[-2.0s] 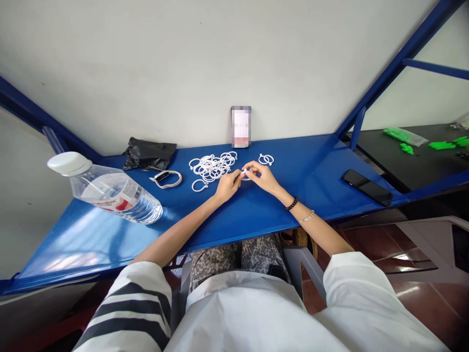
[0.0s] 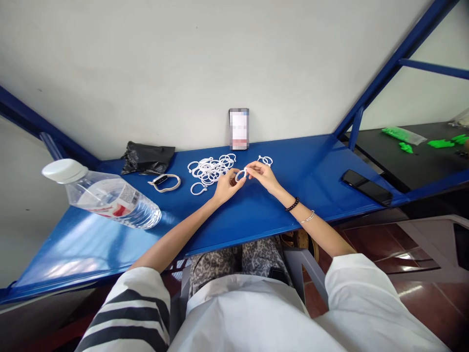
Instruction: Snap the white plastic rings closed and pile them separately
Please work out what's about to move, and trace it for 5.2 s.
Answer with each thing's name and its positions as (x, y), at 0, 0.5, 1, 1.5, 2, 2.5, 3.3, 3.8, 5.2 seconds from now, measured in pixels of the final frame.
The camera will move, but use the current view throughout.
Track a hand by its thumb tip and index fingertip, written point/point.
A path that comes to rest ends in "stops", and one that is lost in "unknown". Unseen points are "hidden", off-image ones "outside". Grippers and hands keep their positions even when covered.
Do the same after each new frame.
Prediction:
white plastic ring: (241, 176) (242, 176) (240, 175) (238, 171) (238, 170) (238, 169) (240, 166) (238, 170) (240, 172)
left hand: (245, 178)/(242, 176) (245, 178)/(243, 177) (247, 180)/(241, 172) (244, 178)/(239, 164) (243, 177)/(238, 161) (243, 176)/(239, 160) (240, 173)/(237, 163) (245, 176)/(237, 166) (245, 179)/(239, 167)

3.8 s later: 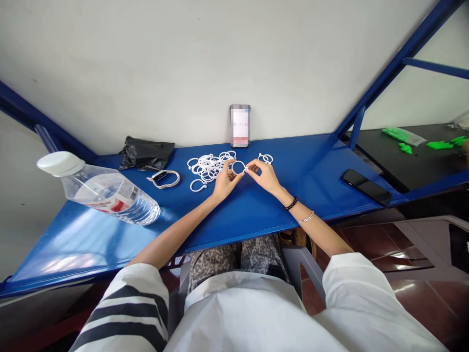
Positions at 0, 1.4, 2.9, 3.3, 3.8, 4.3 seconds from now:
left hand: (246, 174)/(238, 163) (246, 176)/(239, 164) (244, 174)/(234, 162) (241, 171)/(239, 170) (240, 171)/(238, 177) (240, 170)/(238, 175)

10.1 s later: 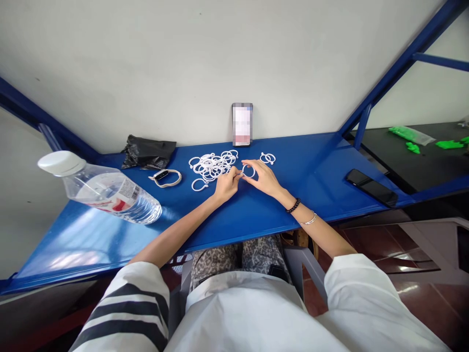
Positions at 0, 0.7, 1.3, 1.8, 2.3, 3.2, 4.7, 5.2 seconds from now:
white plastic ring: (248, 171) (249, 168) (247, 170) (245, 171) (248, 167) (273, 159) stops
left hand: (240, 174)/(239, 176) (248, 178)/(245, 170) (247, 176)/(247, 179) (247, 177)/(244, 179) (245, 175)/(246, 169) (240, 176)/(240, 174) (239, 176)/(244, 172) (227, 168)/(231, 161)
right hand: (243, 175)/(239, 162) (246, 168)/(249, 164) (252, 161)/(251, 165) (253, 162)/(251, 166) (257, 159)/(253, 162) (248, 166)/(241, 157) (246, 168)/(244, 156) (241, 175)/(236, 156)

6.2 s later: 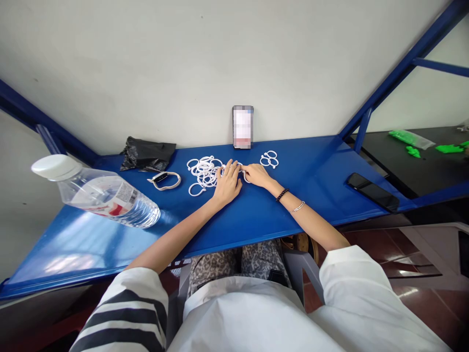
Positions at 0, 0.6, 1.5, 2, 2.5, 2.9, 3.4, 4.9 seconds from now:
white plastic ring: (248, 176) (245, 170) (239, 168) (243, 170) (246, 163) stops
left hand: (238, 178)/(242, 165) (239, 175)/(237, 166) (240, 175)/(239, 173) (241, 170)/(242, 174) (246, 155)/(244, 170) (244, 156)/(244, 172) (251, 167)/(248, 159) (252, 169)/(246, 161)
right hand: (246, 171)/(238, 169) (248, 166)/(241, 162) (244, 166)/(244, 163) (247, 166)/(251, 170) (251, 161)/(256, 166) (251, 160)/(255, 166) (253, 159)/(254, 162) (252, 162)/(254, 163)

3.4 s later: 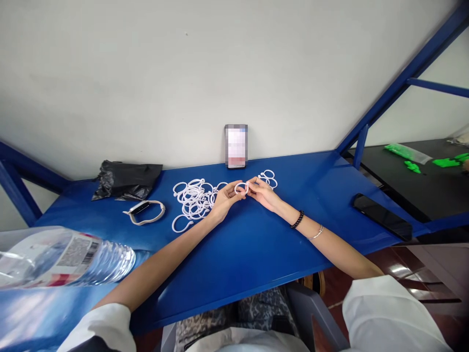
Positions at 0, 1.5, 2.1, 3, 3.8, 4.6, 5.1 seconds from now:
left hand: (246, 194)/(243, 183) (248, 196)/(241, 185) (248, 194)/(241, 182) (248, 196)/(244, 181) (244, 186)/(243, 198) (248, 190)/(248, 196) (244, 187)/(243, 193)

